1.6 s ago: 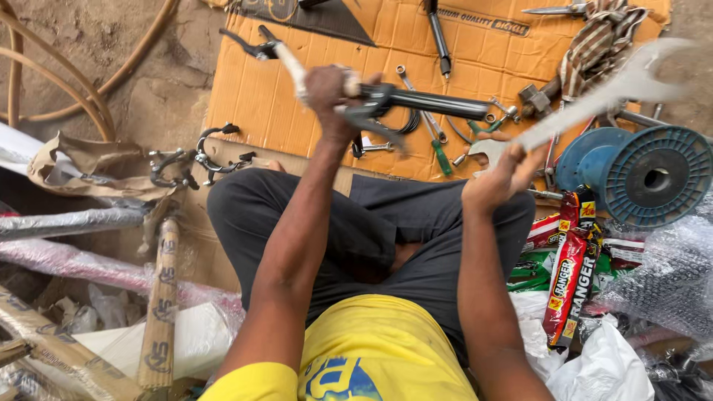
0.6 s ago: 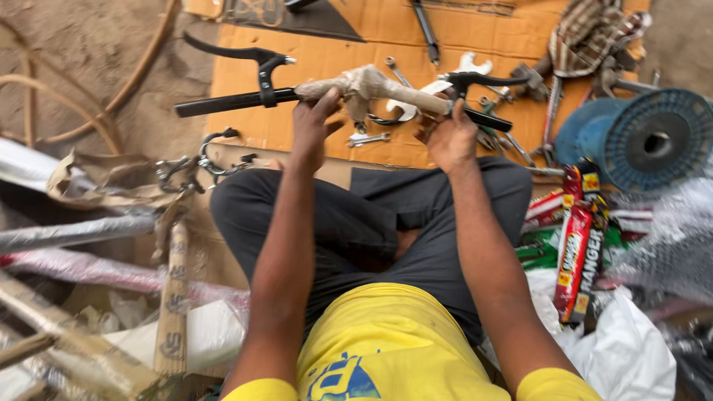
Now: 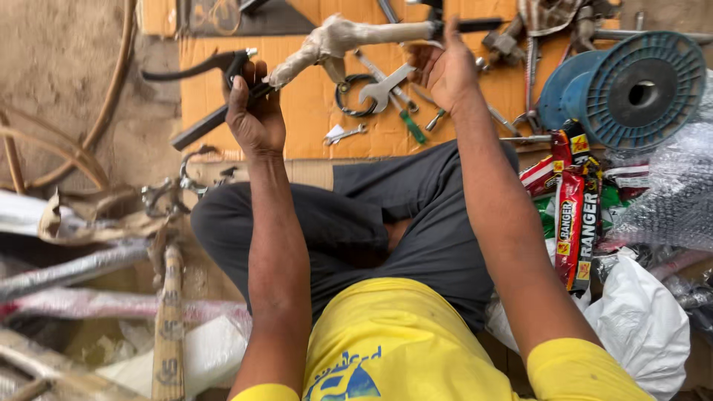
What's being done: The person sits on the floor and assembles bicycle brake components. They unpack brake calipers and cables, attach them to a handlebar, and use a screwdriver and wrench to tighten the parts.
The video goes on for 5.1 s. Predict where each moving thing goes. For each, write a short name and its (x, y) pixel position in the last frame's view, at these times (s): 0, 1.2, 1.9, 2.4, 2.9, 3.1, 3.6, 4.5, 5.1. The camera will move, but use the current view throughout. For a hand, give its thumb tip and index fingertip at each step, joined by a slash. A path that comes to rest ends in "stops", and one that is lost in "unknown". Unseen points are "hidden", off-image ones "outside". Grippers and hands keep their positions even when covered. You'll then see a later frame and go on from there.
wrapped handlebar with brake levers: (334, 39) outside (484, 10) stops
red and black Ranger packet: (577, 226) (577, 226) (577, 226) (512, 224) (525, 215) stops
red and black Ranger packet: (570, 147) (570, 147) (542, 145) (572, 171) stops
knotted white plastic bag: (637, 323) (637, 323) (637, 323) (606, 340) (617, 307) stops
sheet of bubble wrap: (672, 200) (672, 200) (672, 200) (672, 200) (628, 206) (617, 224) (633, 195) stops
left hand: (235, 80)/(234, 66) outside (608, 198)/(615, 194) (531, 243)/(521, 242) (543, 210)/(542, 205) (547, 214)/(548, 211) (555, 227)/(561, 217) (542, 109)/(537, 60) (305, 115)/(305, 113)
right hand: (451, 30)/(415, 43) (458, 88)/(457, 78) (623, 237)/(646, 236) (588, 295)/(596, 289) (650, 204)/(659, 212) (622, 211)/(627, 219) (691, 211)/(693, 217) unknown

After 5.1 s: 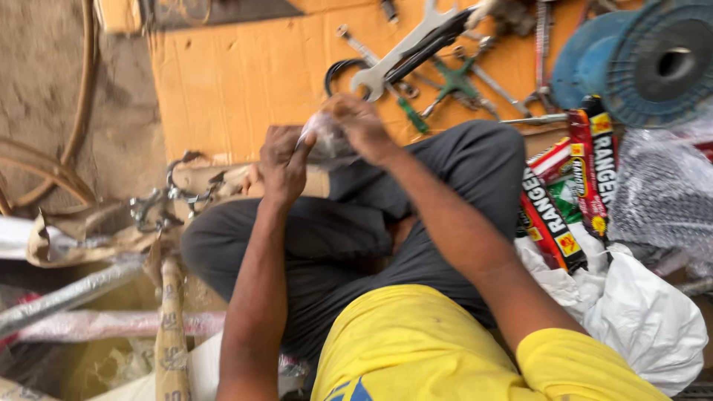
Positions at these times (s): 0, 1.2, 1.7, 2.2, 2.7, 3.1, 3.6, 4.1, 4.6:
clear plastic parts bag: (326, 139) (342, 144) (347, 153) (353, 162) (337, 184) (328, 169) (350, 177) (335, 157) (330, 148)
left hand: (315, 134)/(314, 131) (338, 145)/(322, 127) (345, 169)/(322, 154) (341, 164)/(335, 161) (330, 205)/(325, 195) (321, 212)/(316, 197) (338, 157)/(330, 153) (317, 156)/(293, 131) (346, 129)/(344, 119)
right hand: (327, 117)/(323, 112) (339, 126)/(339, 117) (343, 132)/(345, 120) (355, 120)/(351, 119) (363, 167)/(364, 159) (344, 190)/(334, 181) (349, 224)/(338, 221) (359, 158)/(360, 142) (350, 186)/(345, 181)

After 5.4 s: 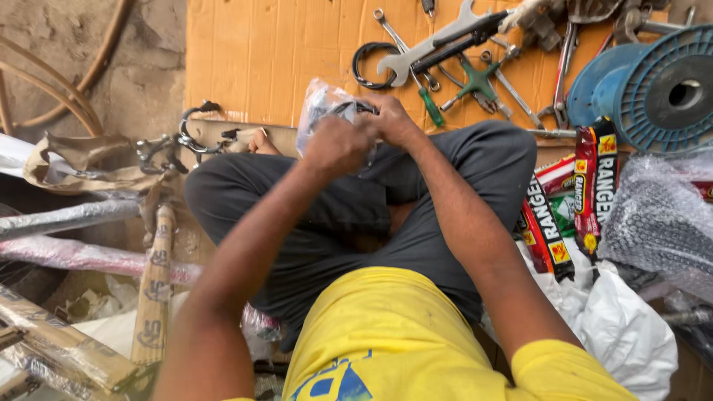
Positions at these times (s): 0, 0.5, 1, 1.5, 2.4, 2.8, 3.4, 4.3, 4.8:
clear plastic parts bag: (331, 120) (341, 123) (334, 95) (344, 80) (376, 42) (442, 16) (384, 143) (351, 153) (351, 153)
small clear packet of brake parts: hidden hidden hidden hidden (297, 73) (297, 73) (282, 81) (342, 84) (375, 45)
coiled black brake cable: hidden (364, 109) hidden hidden (309, 110) (309, 110) (309, 110) hidden hidden
left hand: (365, 134)/(365, 131) (364, 158)/(359, 163) (300, 91)/(285, 91) (312, 91)/(317, 101) (321, 84)/(286, 47) (294, 87)/(280, 79) (302, 89)/(302, 73) (334, 87)/(344, 95) (352, 90)/(348, 105)
right hand: (357, 111)/(353, 95) (369, 99)/(366, 87) (379, 91)/(393, 95) (344, 123)/(347, 131) (399, 64)/(402, 68) (446, 28)/(449, 38) (382, 133)/(380, 103) (373, 120)/(368, 92) (396, 107)/(397, 95)

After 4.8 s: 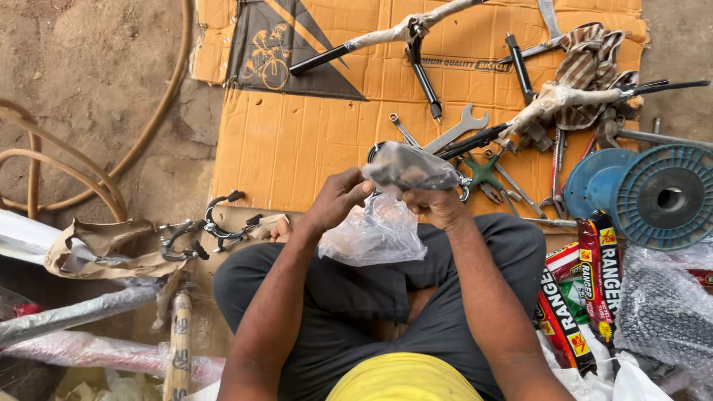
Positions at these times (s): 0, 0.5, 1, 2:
small clear packet of brake parts: (410, 169) (413, 182) (405, 192) (377, 209)
left hand: (372, 184)/(366, 194) (371, 181)/(365, 193) (373, 190)/(361, 198) (356, 181)/(357, 181)
right hand: (408, 197)/(408, 186) (402, 204)/(403, 193) (394, 203)/(400, 198) (408, 236)/(394, 187)

